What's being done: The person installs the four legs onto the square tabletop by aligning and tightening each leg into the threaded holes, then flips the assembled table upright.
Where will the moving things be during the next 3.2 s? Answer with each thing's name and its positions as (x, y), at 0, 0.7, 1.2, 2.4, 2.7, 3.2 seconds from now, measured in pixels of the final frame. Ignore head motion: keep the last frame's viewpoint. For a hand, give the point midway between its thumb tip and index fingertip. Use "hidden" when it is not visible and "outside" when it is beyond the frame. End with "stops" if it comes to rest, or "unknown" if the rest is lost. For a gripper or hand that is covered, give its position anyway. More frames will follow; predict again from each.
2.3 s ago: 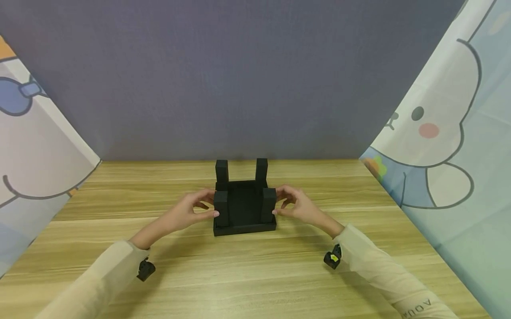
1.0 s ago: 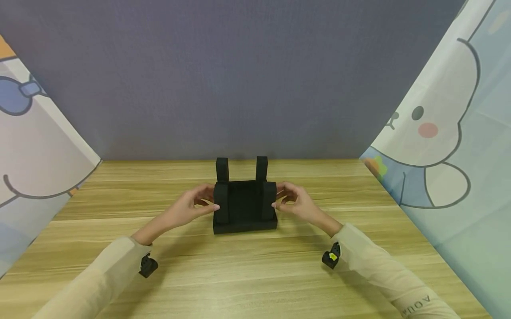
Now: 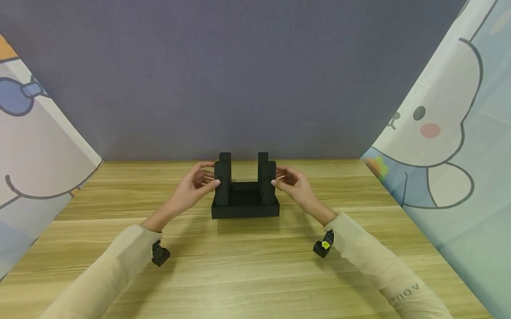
black square tabletop with attached legs: (245, 198) (246, 195) (246, 192) (245, 187) stops
black table leg: (269, 183) (270, 175) (268, 170) (267, 161) (266, 159) (265, 156)
left hand: (213, 174) (215, 170) (214, 164) (213, 154) stops
right hand: (272, 177) (273, 168) (273, 162) (270, 162) (270, 161) (269, 158)

